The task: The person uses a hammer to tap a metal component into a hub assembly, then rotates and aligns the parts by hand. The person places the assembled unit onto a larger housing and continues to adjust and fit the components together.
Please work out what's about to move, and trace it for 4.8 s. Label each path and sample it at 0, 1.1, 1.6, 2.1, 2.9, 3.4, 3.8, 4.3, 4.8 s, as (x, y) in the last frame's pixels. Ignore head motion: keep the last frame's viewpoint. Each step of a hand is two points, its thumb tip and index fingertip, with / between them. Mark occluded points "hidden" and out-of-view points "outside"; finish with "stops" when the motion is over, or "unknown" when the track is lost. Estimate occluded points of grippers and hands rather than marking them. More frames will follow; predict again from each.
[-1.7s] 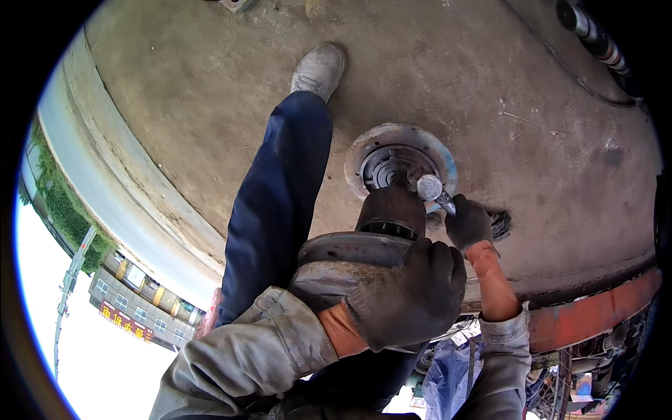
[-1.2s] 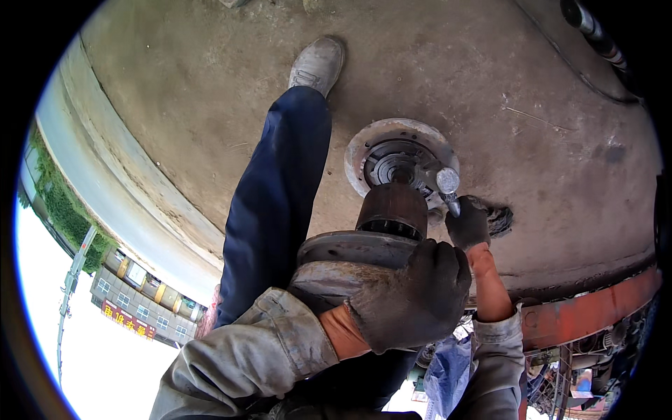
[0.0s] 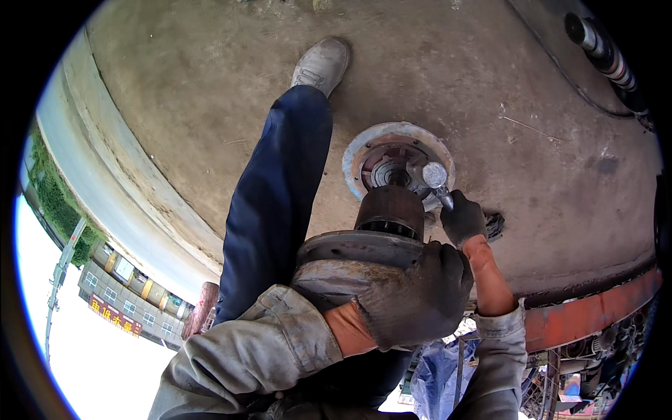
steel sledge hammer: (439, 187) (432, 184) (447, 182) (432, 197) (478, 194) (484, 211) stops
motor rotor shaft with flange and weights: (376, 244) (374, 242) (374, 238) (376, 246) (375, 241) (369, 245) (378, 251) (384, 255) (402, 270)
left hand: (439, 304)/(440, 277) (434, 310)/(441, 282) (445, 297)/(445, 266) (440, 309)/(446, 280) (439, 309)/(442, 278) (440, 309)/(443, 268) (434, 309)/(443, 261) (432, 310)/(425, 289) (416, 304)/(442, 261)
right hand: (446, 210)/(449, 204) (447, 207)/(450, 201) (450, 209)/(453, 203) (442, 215)/(445, 209) (463, 218)/(467, 215) (440, 310)/(417, 283) (414, 298)/(401, 277) (402, 292)/(392, 281) (393, 292)/(390, 283)

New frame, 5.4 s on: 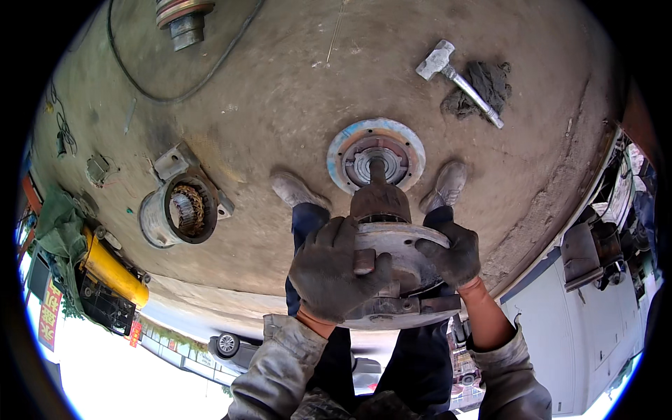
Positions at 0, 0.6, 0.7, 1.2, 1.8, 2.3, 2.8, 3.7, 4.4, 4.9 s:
left hand: (382, 252)/(352, 218) (366, 247)/(350, 218) (366, 246)/(352, 216) (369, 247)/(350, 216) (368, 246)/(355, 218) (368, 244)/(351, 219) (372, 244)/(353, 219) (364, 251)/(346, 217) (385, 267)/(351, 232) (393, 279)/(355, 236)
right hand: (418, 247)/(422, 235) (408, 246)/(416, 234) (407, 247)/(414, 232) (401, 243)/(409, 227) (402, 241)/(407, 221) (401, 240)/(410, 223) (400, 235)/(410, 222) (405, 247)/(410, 225) (376, 162)/(377, 176) (389, 172)/(370, 184)

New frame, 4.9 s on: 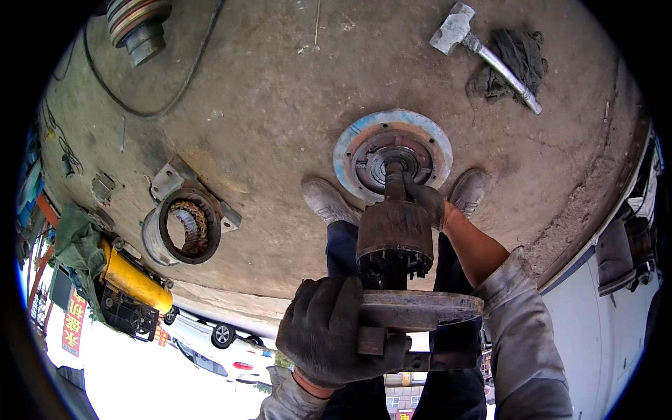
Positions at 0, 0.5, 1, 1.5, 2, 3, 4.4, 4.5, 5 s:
motor rotor shaft with flange and weights: (397, 278) (398, 279) (399, 280) (410, 279) (418, 271) (416, 278) (399, 271) (392, 288) (368, 301)
left hand: (404, 329)/(354, 278) (402, 333)/(357, 281) (395, 331)/(357, 280) (408, 316)/(364, 270) (397, 310)/(375, 283) (399, 300)/(384, 269) (369, 304)/(339, 268) (360, 316)/(332, 282) (326, 338)/(307, 314)
right hand: (407, 172)/(387, 186) (387, 181)/(381, 197) (396, 194)/(386, 197) (499, 258)/(475, 262) (485, 317)/(468, 296) (449, 281)/(451, 283) (428, 300)/(436, 289) (434, 313)/(436, 296) (448, 300)/(432, 304)

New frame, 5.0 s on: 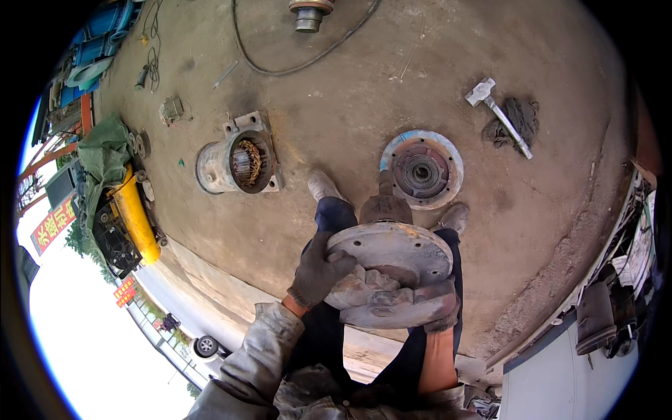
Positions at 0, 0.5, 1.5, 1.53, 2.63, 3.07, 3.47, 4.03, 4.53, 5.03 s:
motor rotor shaft with flange and weights: (386, 252) (361, 243) (338, 207) (338, 206) (367, 148) (372, 129) (356, 116) (363, 117) (363, 119) (346, 120)
left hand: (350, 257)/(337, 239) (315, 245)/(313, 238) (301, 225)/(309, 228) (301, 226)/(309, 228) (338, 156)/(331, 179) (361, 120)/(345, 153) (366, 97)/(347, 130) (346, 108)/(340, 116) (368, 101)/(367, 110) (371, 187)/(371, 186)
right hand: (446, 284)/(431, 286) (438, 253)/(415, 249) (400, 163)/(423, 174) (399, 158)/(424, 169) (399, 53)/(428, 71) (388, 46)/(416, 58) (364, 56)/(378, 57) (381, 60)/(383, 54) (374, 55)/(389, 56) (364, 141)/(354, 101)

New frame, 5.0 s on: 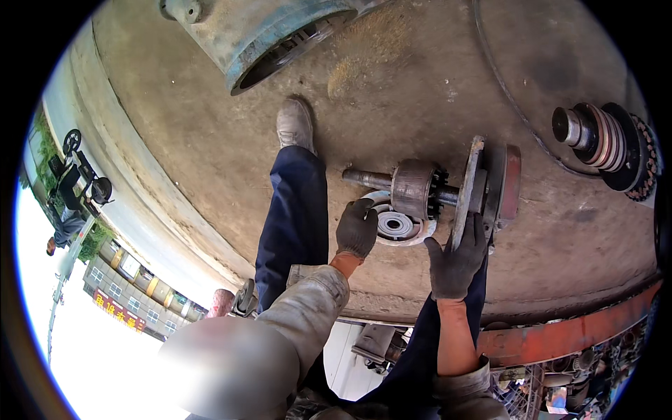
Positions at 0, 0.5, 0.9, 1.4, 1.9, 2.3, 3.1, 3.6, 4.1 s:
motor rotor shaft with flange and weights: (446, 195) (449, 199) (456, 199) (465, 201) (464, 198) (465, 200) stops
left hand: (375, 210)/(372, 200) (385, 190)/(385, 175) (381, 196)/(382, 186) (333, 209)/(330, 200) (401, 263)/(404, 258) (394, 181)/(392, 171) (397, 231)/(400, 237) (398, 228)/(402, 223) (388, 221)/(398, 214)
right hand: (434, 239)/(472, 217) (455, 240)/(471, 220) (470, 241)/(484, 233) (496, 239)/(503, 240) (489, 237)/(496, 235) (483, 241)/(490, 237) (492, 242)/(503, 233) (497, 244)/(505, 234) (492, 245)/(499, 237)

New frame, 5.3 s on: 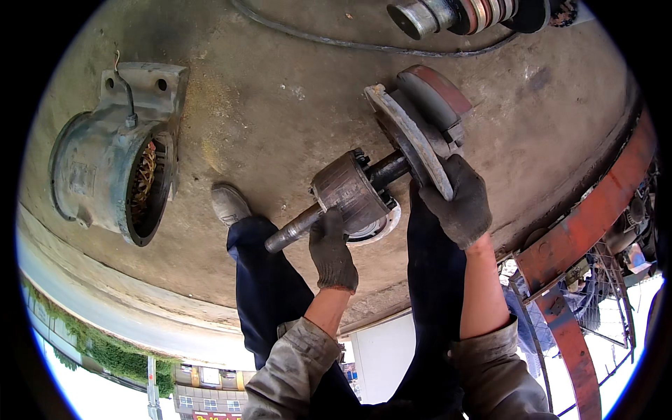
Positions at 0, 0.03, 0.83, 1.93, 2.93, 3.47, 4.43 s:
motor rotor shaft with flange and weights: (383, 171) (384, 171) (354, 162) (386, 166) stops
dark dirty rag: hidden hidden (449, 206) (508, 251) (390, 177) (395, 194) (386, 186)
left hand: (331, 212)/(333, 208) (333, 211)/(335, 207) (311, 206)/(297, 193) (336, 206)/(335, 204) (342, 210)/(340, 210) (343, 217)/(342, 214) (334, 205)/(328, 202)
right hand: (427, 189)/(432, 175) (428, 188)/(433, 171) (459, 207)/(461, 207) (503, 275)/(510, 262) (399, 192)/(396, 171) (396, 195)/(399, 173) (397, 166)/(388, 149)

